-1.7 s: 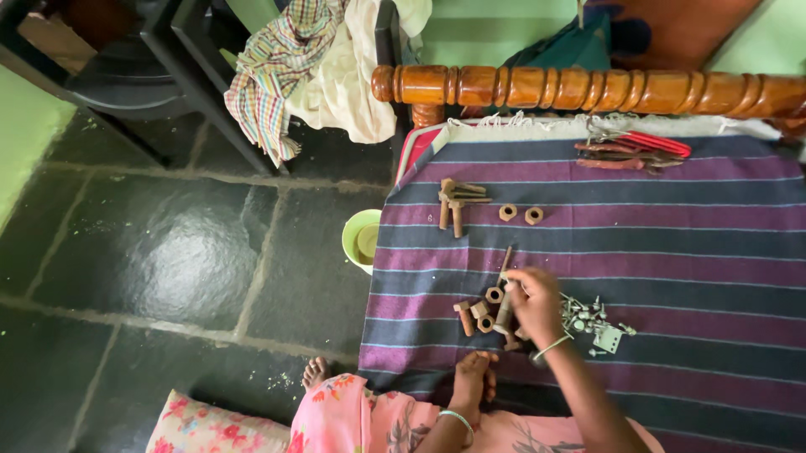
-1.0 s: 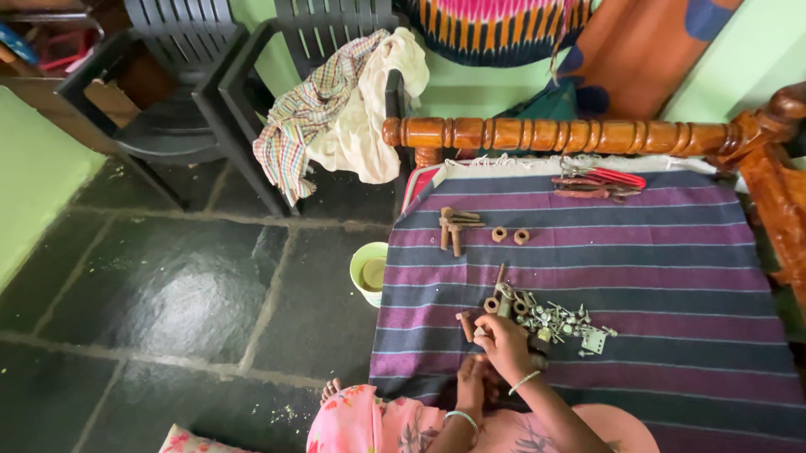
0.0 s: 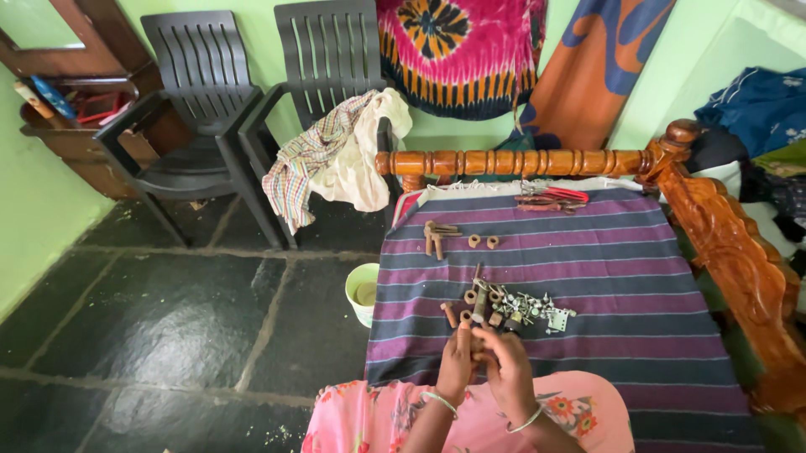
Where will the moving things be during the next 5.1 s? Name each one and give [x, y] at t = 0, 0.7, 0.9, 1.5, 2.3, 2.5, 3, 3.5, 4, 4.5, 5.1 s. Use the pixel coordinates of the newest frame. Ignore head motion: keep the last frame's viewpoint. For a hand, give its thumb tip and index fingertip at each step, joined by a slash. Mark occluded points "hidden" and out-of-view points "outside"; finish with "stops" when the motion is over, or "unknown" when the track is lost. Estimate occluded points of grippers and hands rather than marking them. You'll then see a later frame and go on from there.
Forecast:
rusty hex nut: [476, 342] [475, 344] [475, 340] [488, 333] [487, 335] [492, 338] [491, 342] [489, 344] [483, 354] [493, 349] [487, 346]
left hand: [464, 324]/[481, 333] [460, 329]/[482, 342] [463, 328]/[483, 335] [487, 338]/[486, 324] [496, 349]/[485, 322] [500, 352]/[484, 318] [496, 357]/[488, 347] [498, 360]/[483, 358] [480, 351]/[469, 361] [485, 349]/[482, 344] [486, 353]/[478, 343]
right hand: [484, 353]/[480, 329] [481, 356]/[478, 325] [483, 353]/[481, 324] [498, 338]/[500, 315] [503, 335]/[495, 321] [511, 333]/[496, 321] [508, 335]/[498, 323] [507, 341]/[499, 328] [499, 351]/[490, 345] [512, 340]/[501, 331] [503, 352]/[496, 340]

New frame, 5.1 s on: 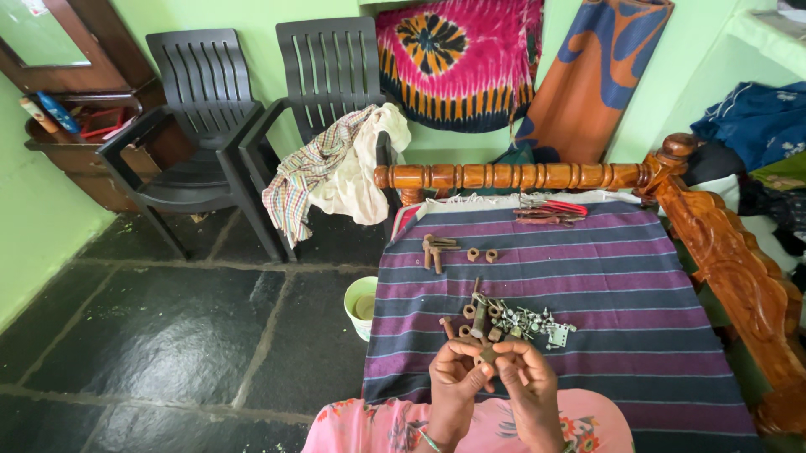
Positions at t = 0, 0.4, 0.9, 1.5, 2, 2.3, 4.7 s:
rusty hex nut: [487, 357] [477, 366] [495, 368] [477, 358] [485, 356] [489, 350] [466, 357]
left hand: [486, 365]/[479, 354] [461, 348]/[467, 351] [504, 376]/[499, 354] [461, 345]/[485, 353] [472, 347]/[493, 349] [485, 357]/[493, 341] [445, 349]/[475, 354]
right hand: [503, 363]/[497, 351] [479, 379]/[487, 352] [508, 355]/[502, 339] [481, 376]/[479, 349] [487, 369]/[486, 347] [493, 359]/[491, 335] outside/[644, 443]

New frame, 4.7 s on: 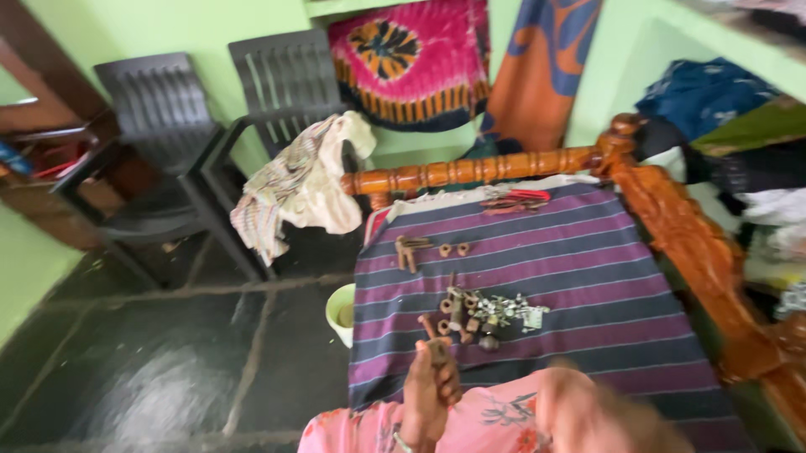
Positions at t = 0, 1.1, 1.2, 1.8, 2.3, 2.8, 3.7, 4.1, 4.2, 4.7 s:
left hand: [417, 346]/[446, 346] [414, 346]/[438, 340] [408, 343]/[438, 342] [442, 355]/[437, 329] [414, 346]/[442, 346] [447, 350]/[438, 327] [437, 345]/[452, 338] [447, 349]/[452, 340] [442, 347]/[455, 347] [432, 348]/[454, 345]
right hand: [577, 416]/[571, 402] [431, 365]/[432, 364] [432, 370]/[433, 361] [458, 335]/[444, 347] [433, 363]/[431, 352] [458, 337]/[447, 348] [448, 347]/[447, 351] [459, 340]/[448, 350] [454, 346]/[445, 353] [445, 357]/[449, 355]

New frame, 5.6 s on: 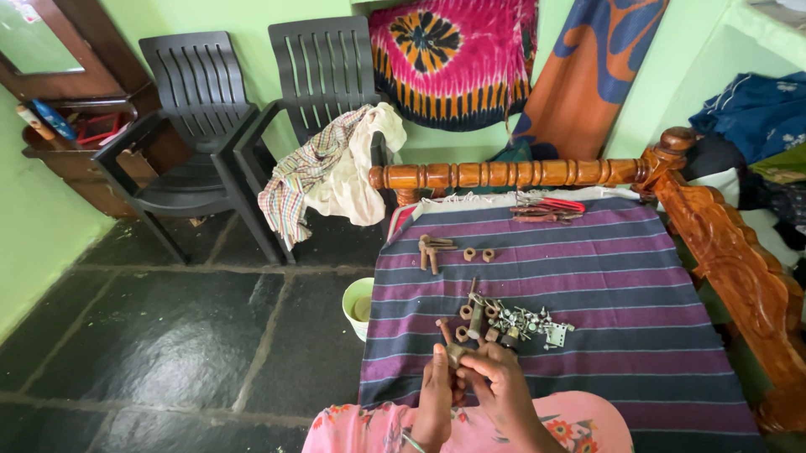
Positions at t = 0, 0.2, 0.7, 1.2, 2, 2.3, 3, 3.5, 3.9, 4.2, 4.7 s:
rusty hex nut: [457, 354] [461, 350] [485, 341] [519, 278] [509, 260] stops
rusty hex nut: [461, 333] [461, 333] [461, 333] [461, 333] [461, 333] [461, 333] [461, 333] [464, 333] [465, 345] [464, 363] [463, 368]
left hand: [436, 349]/[460, 367] [449, 349]/[470, 359] [474, 360]/[481, 355] [459, 361]/[468, 361] [459, 365]/[467, 366] [459, 368]/[468, 366] [459, 366]/[466, 363] [460, 361]/[464, 358] [456, 361]/[461, 358] [466, 363]/[463, 345] [463, 365]/[465, 352]
right hand: [467, 369]/[464, 359] [471, 361]/[467, 353] [489, 344]/[485, 343] [515, 281]/[518, 279] [507, 268]/[510, 261] [506, 266]/[510, 258] [474, 380]/[468, 364] [465, 352]/[463, 345] [473, 361]/[461, 347] [469, 368]/[462, 360] [474, 377]/[467, 360]

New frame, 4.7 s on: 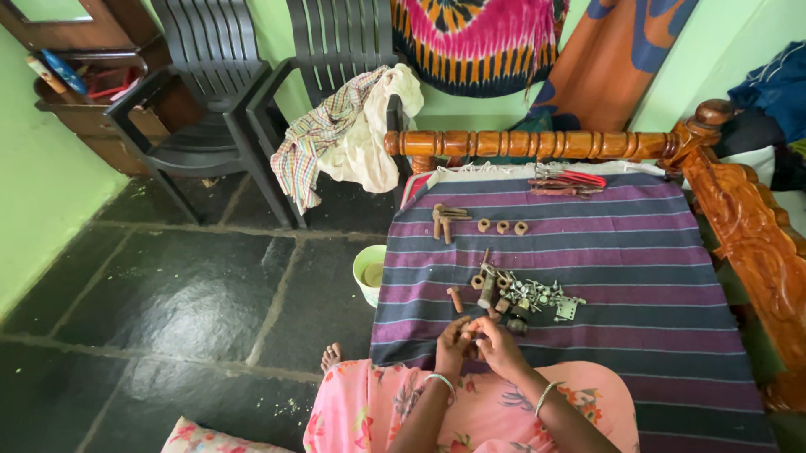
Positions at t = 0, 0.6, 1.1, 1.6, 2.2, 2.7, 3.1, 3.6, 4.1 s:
left hand: [468, 331]/[471, 319] [467, 325]/[478, 328] [476, 332]/[478, 332] [459, 322]/[477, 336] [477, 335]/[480, 331] [456, 322]/[476, 333] [463, 322]/[479, 342] stops
right hand: [478, 342]/[473, 327] [478, 335]/[480, 322] [479, 324]/[485, 313] [471, 342]/[472, 326] [481, 324]/[488, 318] [467, 341]/[467, 323] [472, 338]/[471, 317] stops

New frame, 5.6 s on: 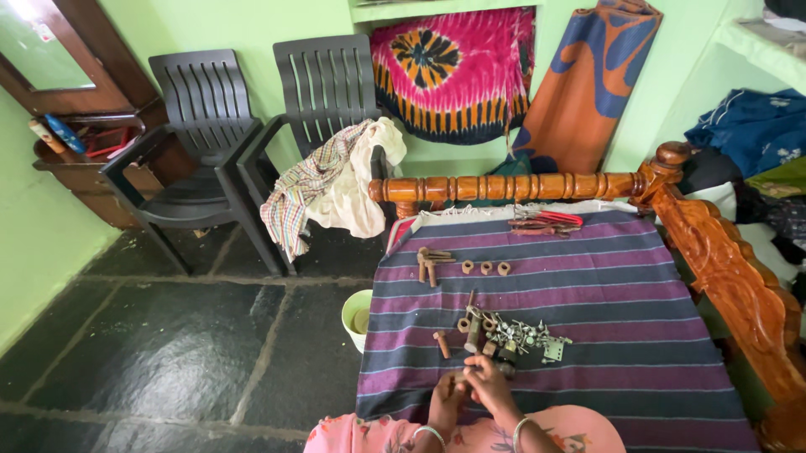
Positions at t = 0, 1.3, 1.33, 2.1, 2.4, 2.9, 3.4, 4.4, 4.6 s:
rusty hex nut: [463, 376] [463, 383] [463, 382] [455, 392] [454, 390] [448, 387] [452, 382] stops
left hand: [462, 380]/[467, 371] [453, 377]/[466, 382] [455, 378]/[465, 379] [444, 377]/[463, 400] [443, 377]/[463, 395] [438, 376]/[453, 383] [457, 383]/[459, 373] [462, 381]/[466, 373] [451, 377]/[463, 386]
right hand: [463, 369]/[465, 360] [468, 366]/[463, 348] [471, 364]/[466, 348] [462, 374]/[457, 353] [461, 378]/[460, 369] [458, 397]/[459, 383] [462, 386]/[462, 378] [460, 373]/[465, 379] [457, 385]/[462, 379]

